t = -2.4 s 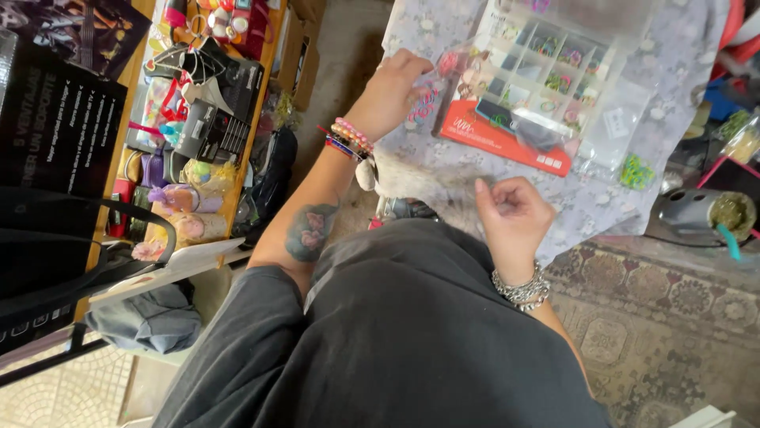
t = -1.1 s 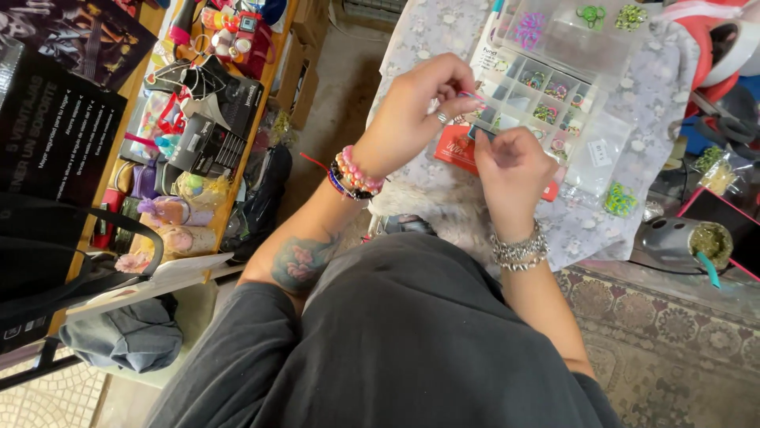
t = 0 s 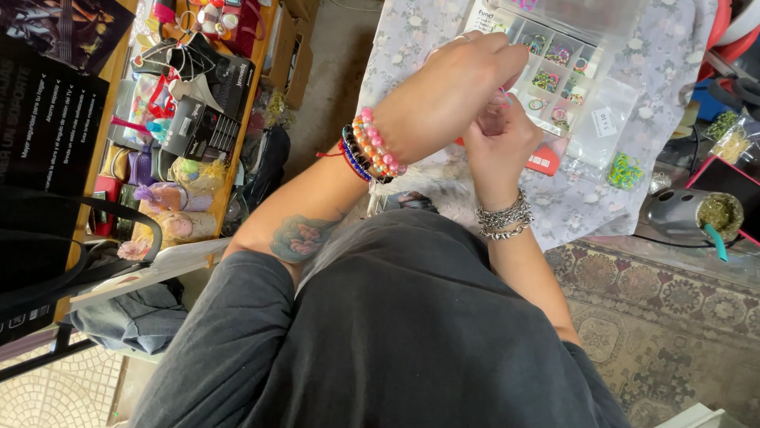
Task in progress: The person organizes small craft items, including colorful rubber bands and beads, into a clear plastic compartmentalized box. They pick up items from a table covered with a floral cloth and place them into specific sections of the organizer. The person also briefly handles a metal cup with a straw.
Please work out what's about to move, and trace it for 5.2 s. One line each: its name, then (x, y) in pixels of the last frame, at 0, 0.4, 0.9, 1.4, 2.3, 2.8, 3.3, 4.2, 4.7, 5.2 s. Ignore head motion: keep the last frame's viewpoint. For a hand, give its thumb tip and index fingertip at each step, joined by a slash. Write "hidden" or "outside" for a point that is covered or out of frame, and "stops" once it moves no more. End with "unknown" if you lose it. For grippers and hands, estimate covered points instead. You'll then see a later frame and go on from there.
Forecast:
left hand: (484, 99)/(493, 91) (480, 99)/(496, 90) (477, 95)/(495, 88) (500, 94)/(492, 88) (402, 101)/(398, 95) (385, 87)/(395, 81) (381, 115)/(389, 115) (391, 99)/(403, 103) (404, 111)/(414, 112) (385, 111)/(395, 116)
right hand: (471, 113)/(484, 123) (474, 116)/(484, 120) (474, 111)/(484, 116) (481, 104)/(483, 108) (479, 98)/(488, 112) (478, 98)/(486, 116) (479, 98)/(486, 116) (476, 103)/(481, 119) stops

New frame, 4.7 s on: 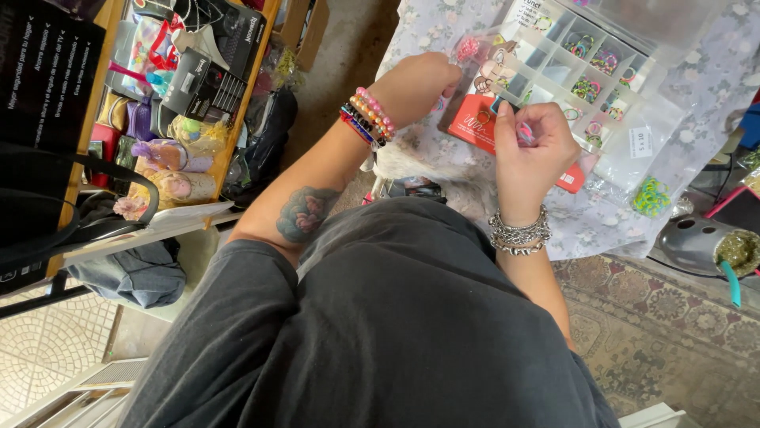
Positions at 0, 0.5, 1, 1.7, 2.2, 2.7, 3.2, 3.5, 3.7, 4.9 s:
small clear bag of pink and blue rubber bands: (525, 132) (523, 132) (521, 134) (520, 136) (521, 132) (520, 134) (522, 132) (522, 128) (526, 128) (499, 125)
small cluster of pink and blue rubber bands: (444, 100) (434, 106) (423, 113) (542, 101) (533, 116) (529, 122) hidden hidden hidden hidden
left hand: (429, 96)/(440, 99) (409, 95)/(419, 101) (409, 103)/(420, 105) (513, 100)/(536, 91) (501, 103)/(525, 107) (504, 105)/(516, 113) (500, 100)/(492, 115) (513, 103)/(506, 117) (538, 108)/(516, 118) (546, 19)/(489, 7)
right hand: (510, 104)/(514, 125) (509, 103)/(513, 125) (506, 106)/(513, 128) (507, 123)/(514, 131) (512, 116)/(517, 128) (511, 119)/(511, 123) (502, 111)/(515, 131) (511, 111)/(519, 135) (510, 116)/(515, 120) (562, 205)/(652, 158)

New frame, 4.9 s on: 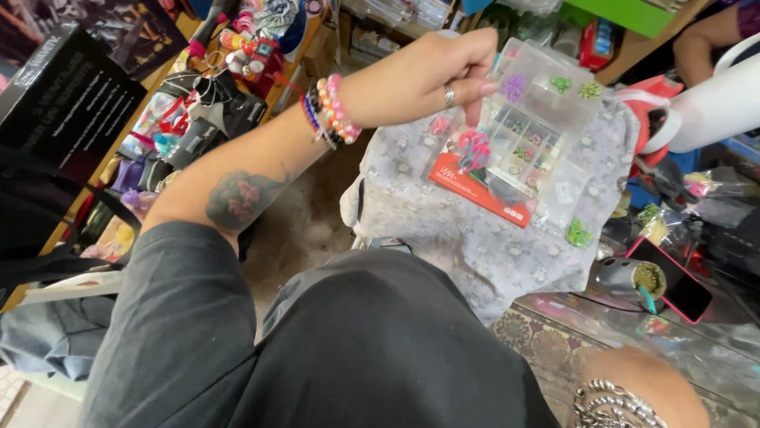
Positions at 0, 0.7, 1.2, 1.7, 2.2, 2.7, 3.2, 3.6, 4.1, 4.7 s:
small clear bag of pink and blue rubber bands: (474, 149) (472, 210) (489, 237) (565, 243) (589, 225) stops
left hand: (496, 90)/(466, 83) (485, 195)/(479, 191) (511, 216)/(507, 212) (523, 159)/(527, 157) (526, 157)/(528, 157) (531, 148)/(532, 148) (535, 144)/(531, 148) (521, 145)/(530, 148) (550, 149)/(559, 149) (533, 170)/(538, 184)
right hand: (516, 204)/(562, 169) (485, 242)/(522, 188) (471, 245)/(480, 215) (530, 230)/(531, 222) (571, 203)/(573, 207) (574, 201)/(577, 203) (573, 200)/(575, 205) (573, 200)/(575, 205) (571, 200)/(573, 206) (575, 204)/(576, 211)

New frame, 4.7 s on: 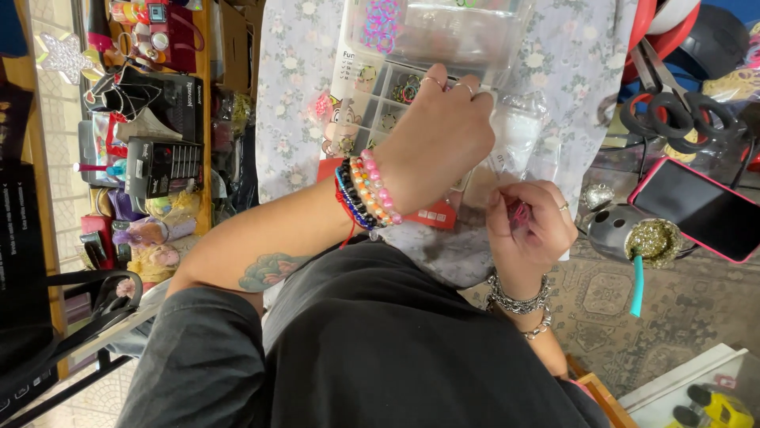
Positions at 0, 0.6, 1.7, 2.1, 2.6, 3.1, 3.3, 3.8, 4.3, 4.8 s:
pinch of pink rubber bands: hidden (456, 148) (425, 151) (431, 151) (438, 151) (446, 151) (432, 158) (479, 221) hidden hidden
left hand: (447, 137)/(458, 157) (451, 145)/(448, 145) (423, 144)/(429, 145) (438, 135)/(439, 148) (445, 160)/(454, 153) (433, 144)/(435, 145) (417, 150)/(427, 154) (483, 219)/(485, 224) (496, 205)/(510, 221) (493, 207)/(503, 226)

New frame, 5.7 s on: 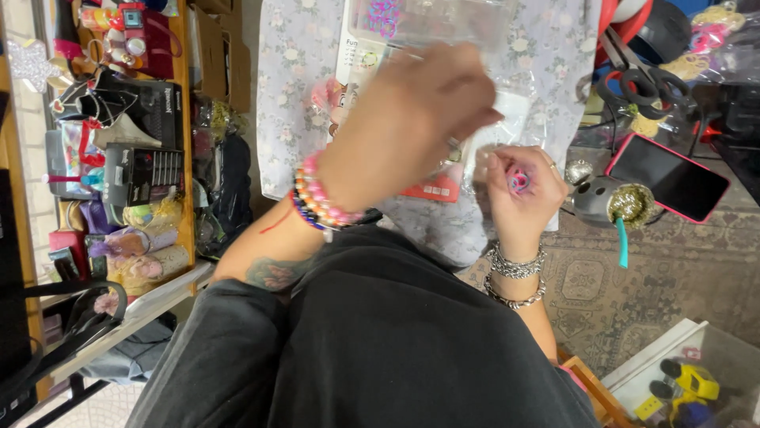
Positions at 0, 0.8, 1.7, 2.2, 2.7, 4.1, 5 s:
left hand: (497, 109)/(475, 110) (427, 104)/(430, 115) (418, 106)/(426, 110) (512, 147)/(522, 168) (409, 79)/(420, 93) (440, 95)/(445, 93) (456, 81)/(464, 94)
right hand: (492, 152)/(493, 157) (498, 153)/(499, 158) (495, 154)/(495, 159) (498, 165)/(503, 171) (495, 156)/(498, 153) stops

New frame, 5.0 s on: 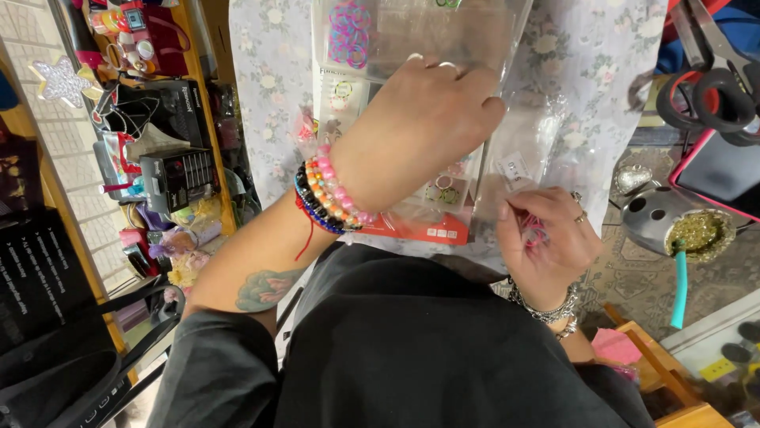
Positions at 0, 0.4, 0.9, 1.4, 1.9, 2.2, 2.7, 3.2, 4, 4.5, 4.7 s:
pink rubber band: hidden hidden hidden hidden hidden hidden hidden hidden hidden (333, 109) (336, 134)
left hand: (455, 110)/(463, 130) (444, 111)/(452, 136) (438, 122)/(447, 129) (386, 187)/(384, 181) (382, 184)/(400, 184) (436, 241)/(436, 239) (481, 282)/(506, 294) (302, 149)/(297, 159) (366, 103)/(390, 109) (324, 104)/(321, 114) (322, 124)/(321, 133)
right hand: (505, 194)/(512, 202) (508, 198)/(513, 200) (511, 194)/(517, 198) (510, 189)/(517, 198) (510, 186)/(508, 198) (506, 192)/(507, 200) (522, 211)/(504, 206) (503, 191)/(505, 202) (512, 188)/(513, 195) stops

